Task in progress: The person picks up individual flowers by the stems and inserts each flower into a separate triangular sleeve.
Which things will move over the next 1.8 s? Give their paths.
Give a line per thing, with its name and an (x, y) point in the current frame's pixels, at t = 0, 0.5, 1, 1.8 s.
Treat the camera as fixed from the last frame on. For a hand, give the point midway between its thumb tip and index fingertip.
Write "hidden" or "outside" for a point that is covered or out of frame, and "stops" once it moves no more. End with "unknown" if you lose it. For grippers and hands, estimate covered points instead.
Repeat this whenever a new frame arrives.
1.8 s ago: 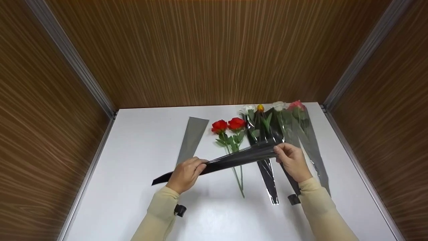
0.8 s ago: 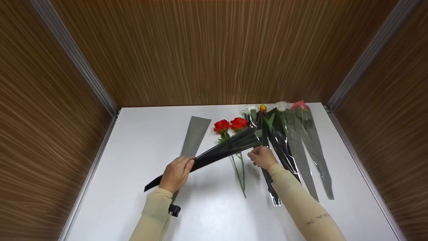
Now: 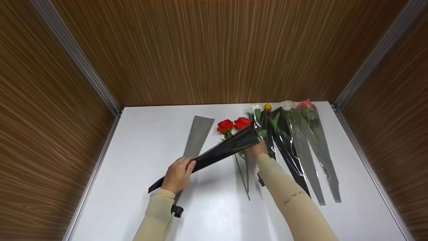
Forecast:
red rose with leafy stem: (243, 127) (243, 127) (238, 118) (249, 149)

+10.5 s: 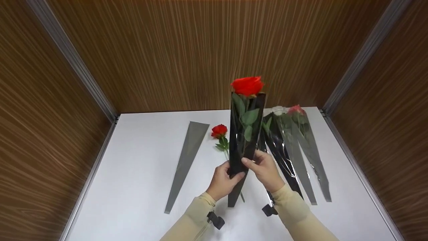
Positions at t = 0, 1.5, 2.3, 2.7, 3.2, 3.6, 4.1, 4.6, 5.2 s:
black triangular flower sleeve: (242, 144) (251, 157) (247, 156) (245, 161) stops
red rose with leafy stem: (244, 133) (248, 142) (243, 143) stops
left hand: (247, 167) (191, 177) (194, 176) (193, 175) (194, 175) (194, 175) (195, 176) (193, 177) (188, 172)
right hand: (244, 154) (254, 151) (251, 149) (252, 146) (253, 146) (255, 146) (258, 152) (263, 156) (263, 160)

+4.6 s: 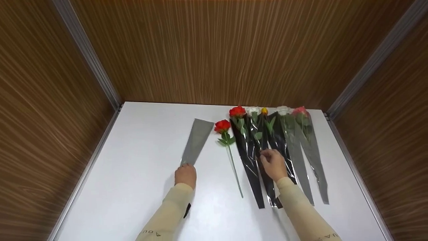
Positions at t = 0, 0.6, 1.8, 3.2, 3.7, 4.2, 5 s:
grey triangular flower sleeve: (189, 159) (191, 156) (227, 168) (226, 158) (229, 157) (233, 152) (232, 152)
left hand: (193, 169) (189, 164) (218, 155) (197, 161) (197, 157) (198, 150) (194, 153)
right hand: (265, 154) (265, 158) (233, 167) (279, 152) (284, 150) (289, 147) (291, 147)

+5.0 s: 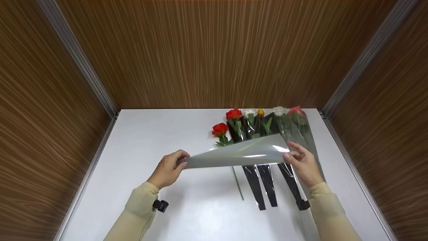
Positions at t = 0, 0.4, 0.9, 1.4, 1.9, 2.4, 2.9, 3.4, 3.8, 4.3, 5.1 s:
grey triangular flower sleeve: (231, 155) (231, 158) (231, 158) (233, 160) (234, 159) (235, 159) (236, 157) (236, 167) (236, 165) (235, 164) (224, 152)
left hand: (192, 159) (193, 161) (197, 162) (194, 163) (207, 162) (218, 159) (215, 160) (216, 163) (216, 162) (210, 161) (197, 158)
right hand: (289, 147) (289, 150) (288, 153) (292, 152) (291, 150) (289, 153) (292, 151) (282, 158) (281, 158) (276, 158) (273, 150)

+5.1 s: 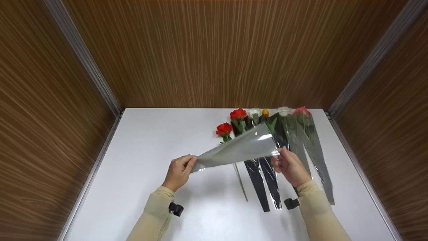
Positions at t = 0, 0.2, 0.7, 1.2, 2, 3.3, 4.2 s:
grey triangular flower sleeve: (229, 153) (227, 149) (221, 145) (218, 145) (218, 146) (219, 153) (210, 156)
red rose with leafy stem: (227, 139) (227, 139) (227, 139) (227, 139) (224, 115) (290, 144) (310, 140)
left hand: (201, 158) (198, 156) (192, 153) (191, 153) (191, 154) (195, 156) (187, 157)
right hand: (279, 151) (263, 155) (244, 152) (237, 146) (240, 149) (297, 139) (318, 139)

